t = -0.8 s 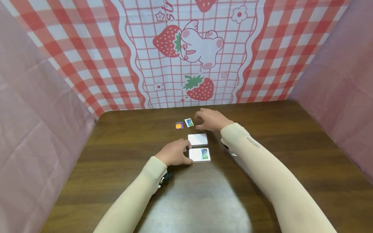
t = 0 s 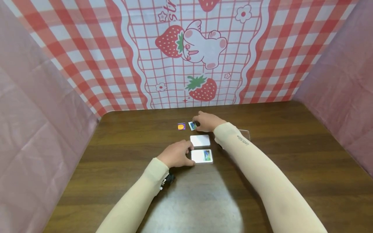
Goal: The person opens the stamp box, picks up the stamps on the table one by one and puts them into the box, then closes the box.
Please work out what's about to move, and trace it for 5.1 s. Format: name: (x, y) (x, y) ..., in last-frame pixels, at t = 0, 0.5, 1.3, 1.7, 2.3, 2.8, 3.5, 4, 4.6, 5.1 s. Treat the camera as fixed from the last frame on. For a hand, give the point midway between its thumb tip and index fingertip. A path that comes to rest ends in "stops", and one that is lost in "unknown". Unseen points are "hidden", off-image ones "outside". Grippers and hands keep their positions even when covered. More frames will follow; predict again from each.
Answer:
green and blue stamp with white border: (192, 126) (194, 127) (200, 127) (205, 129) (206, 136) (205, 139) (200, 151) (198, 154) stops
right hand: (197, 126) (198, 127) (204, 127) (209, 129) (209, 137) (209, 140) (204, 152) (202, 154) stops

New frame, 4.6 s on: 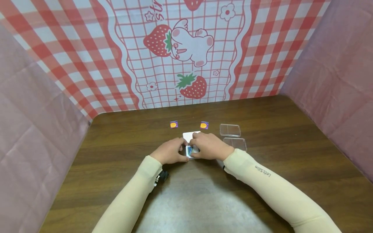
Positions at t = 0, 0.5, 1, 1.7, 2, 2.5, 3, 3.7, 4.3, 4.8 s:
left hand: (192, 153) (192, 153) (192, 153) (192, 153) (191, 153) (188, 148) (187, 138) (189, 138) stops
right hand: (195, 151) (195, 152) (196, 151) (211, 132) (212, 131) (214, 130) (215, 127) (215, 127) (213, 126) (209, 125)

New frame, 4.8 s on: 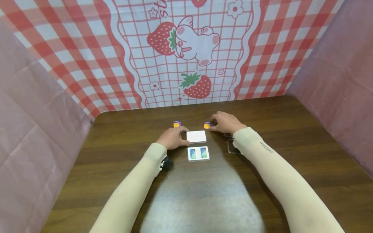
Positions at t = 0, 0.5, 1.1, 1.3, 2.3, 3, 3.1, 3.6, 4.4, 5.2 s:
purple and orange stamp: (208, 126) (207, 125) (209, 125) (210, 126) (201, 133) (200, 135) stops
right hand: (213, 126) (213, 126) (214, 127) (216, 128) (207, 133) (206, 136) (206, 136) (205, 135) (205, 136) (212, 128)

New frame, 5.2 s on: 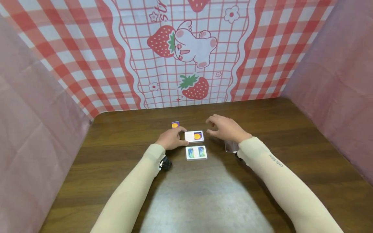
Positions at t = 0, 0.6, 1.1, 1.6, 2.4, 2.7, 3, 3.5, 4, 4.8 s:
purple and orange stamp: (175, 125) (175, 125) (175, 125) (175, 125) (176, 125) (175, 124) (176, 125) (180, 124) (186, 124) (192, 123)
right hand: (210, 128) (211, 130) (210, 128) (199, 123) (183, 124) (180, 125) (181, 125) (184, 125) (191, 125) (196, 124)

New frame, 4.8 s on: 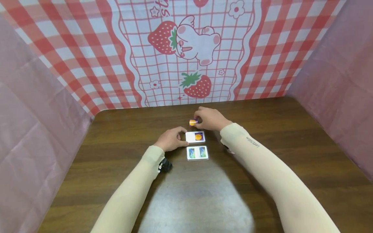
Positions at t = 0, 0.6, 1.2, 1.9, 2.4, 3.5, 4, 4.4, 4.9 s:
purple and orange stamp: (194, 122) (194, 133) (190, 136) stops
right hand: (198, 123) (198, 133) (196, 137) (196, 138) (196, 137) (227, 130) (229, 131) (235, 130) (243, 131)

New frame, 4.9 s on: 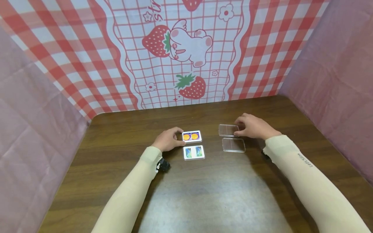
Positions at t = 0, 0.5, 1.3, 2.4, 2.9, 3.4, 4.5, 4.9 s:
clear plastic box lid: (229, 130) (229, 130) (230, 130) (218, 122) (196, 126) (190, 134) stops
right hand: (238, 130) (238, 131) (238, 131) (229, 125) (207, 129) (200, 135) stops

